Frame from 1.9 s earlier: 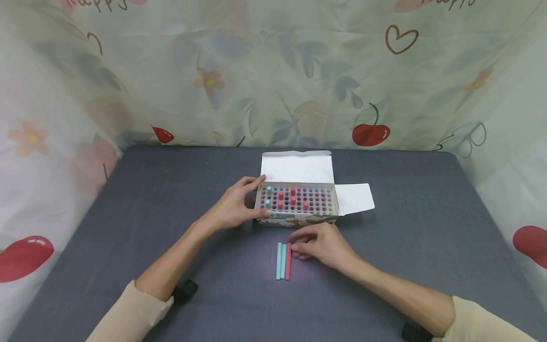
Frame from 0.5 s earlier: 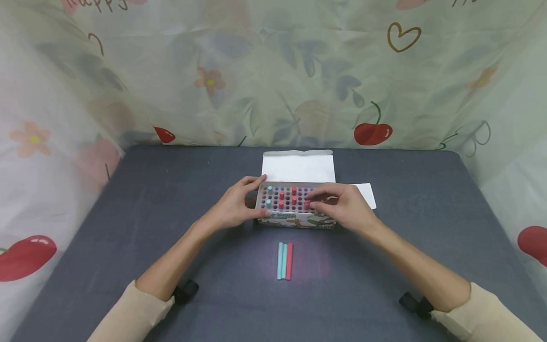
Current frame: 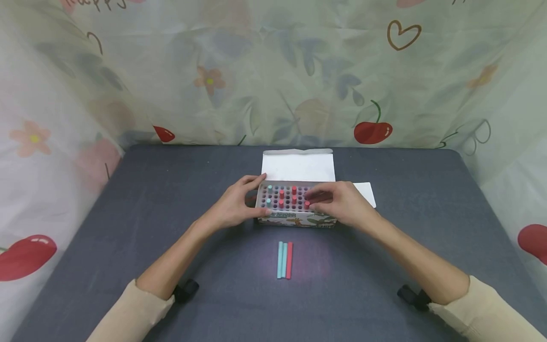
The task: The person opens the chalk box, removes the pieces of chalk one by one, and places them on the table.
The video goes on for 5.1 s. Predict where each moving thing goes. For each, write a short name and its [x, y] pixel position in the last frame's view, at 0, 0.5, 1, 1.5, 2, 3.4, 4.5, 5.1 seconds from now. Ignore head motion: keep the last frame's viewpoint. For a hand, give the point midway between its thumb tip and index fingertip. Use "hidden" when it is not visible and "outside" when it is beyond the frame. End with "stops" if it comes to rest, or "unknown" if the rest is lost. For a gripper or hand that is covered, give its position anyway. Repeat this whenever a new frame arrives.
red chalk stick: [307, 203] [307, 204] [307, 203] [307, 200] [307, 197] [307, 224] [298, 257] [294, 260]
right hand: [306, 203] [305, 204] [304, 206] [305, 201] [304, 193] [306, 208] [298, 238] [297, 242]

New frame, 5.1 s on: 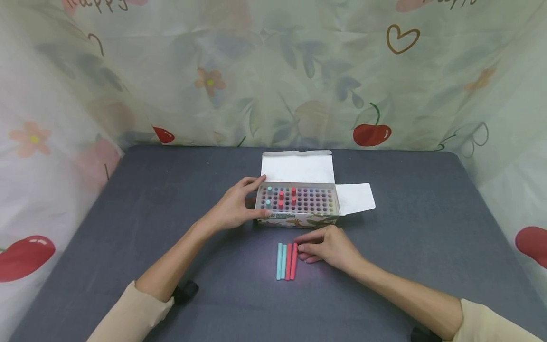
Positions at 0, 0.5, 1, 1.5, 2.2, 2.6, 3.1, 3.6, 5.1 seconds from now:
red chalk stick: [293, 191] [293, 191] [293, 191] [293, 191] [294, 191] [293, 191] [295, 189] [296, 188] [308, 188]
right hand: [296, 243] [296, 227] [298, 204] [298, 190] [293, 190] [292, 192] [292, 192] [294, 186] [305, 179]

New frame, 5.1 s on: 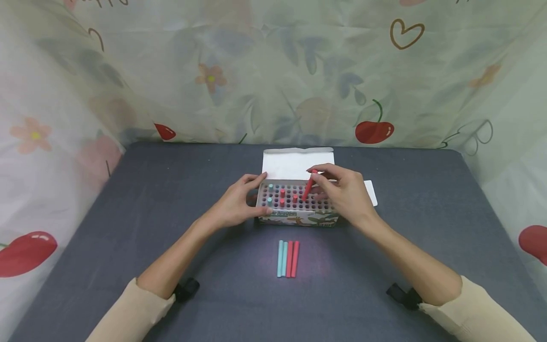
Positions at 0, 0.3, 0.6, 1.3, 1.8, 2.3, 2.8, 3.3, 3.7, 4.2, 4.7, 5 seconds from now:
red chalk stick: [309, 185] [312, 196] [314, 204] [310, 234] [307, 247] [302, 256] stops
right hand: [307, 176] [311, 183] [312, 191] [307, 218] [303, 231] [300, 238] [300, 240] [298, 229] [297, 215] [298, 195] stops

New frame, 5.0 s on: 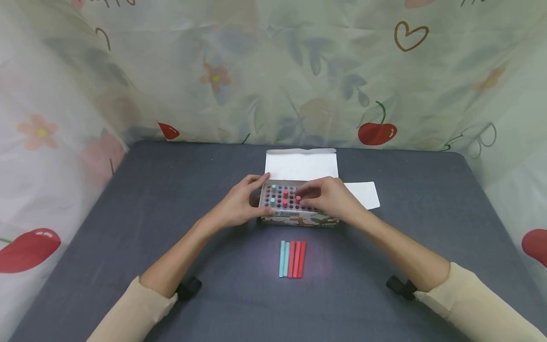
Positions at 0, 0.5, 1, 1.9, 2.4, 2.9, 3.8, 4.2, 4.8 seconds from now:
red chalk stick: [298, 199] [298, 198] [298, 196] [302, 190] [307, 189] [313, 200] [315, 233] [313, 243] [309, 256]
right hand: [297, 198] [295, 200] [296, 198] [300, 187] [306, 179] [310, 188] [311, 217] [309, 227] [308, 239]

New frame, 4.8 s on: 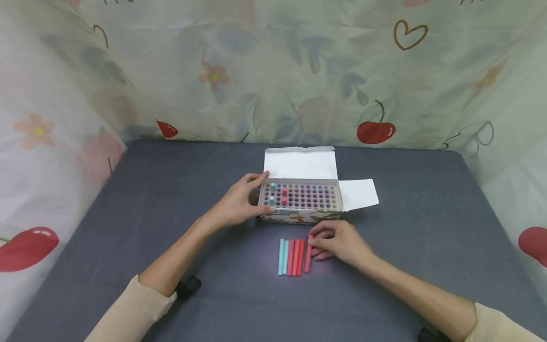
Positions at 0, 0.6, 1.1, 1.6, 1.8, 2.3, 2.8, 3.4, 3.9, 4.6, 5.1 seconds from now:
red chalk stick: [285, 191] [285, 191] [285, 191] [285, 191] [285, 191] [285, 191] [285, 191] [284, 192] [285, 189] [286, 183] [293, 183]
right hand: [307, 238] [306, 238] [298, 226] [293, 201] [291, 194] [288, 187] [284, 190] [283, 192] [283, 189] [285, 180] [292, 176]

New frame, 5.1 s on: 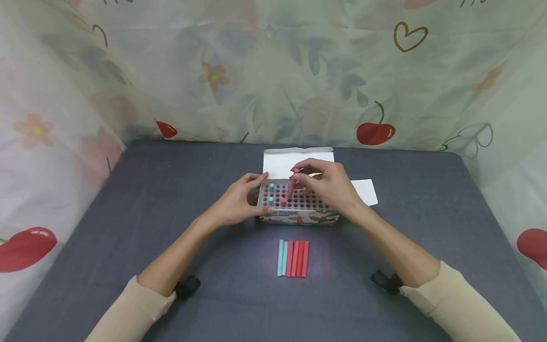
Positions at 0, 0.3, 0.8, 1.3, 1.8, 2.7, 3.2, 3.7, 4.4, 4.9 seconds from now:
red chalk stick: [292, 183] [302, 189] [313, 209] [316, 227] [318, 245] [312, 258] stops
right hand: [292, 177] [300, 179] [310, 195] [312, 213] [313, 229] [309, 239] [307, 234] [300, 213] [291, 195] [282, 199]

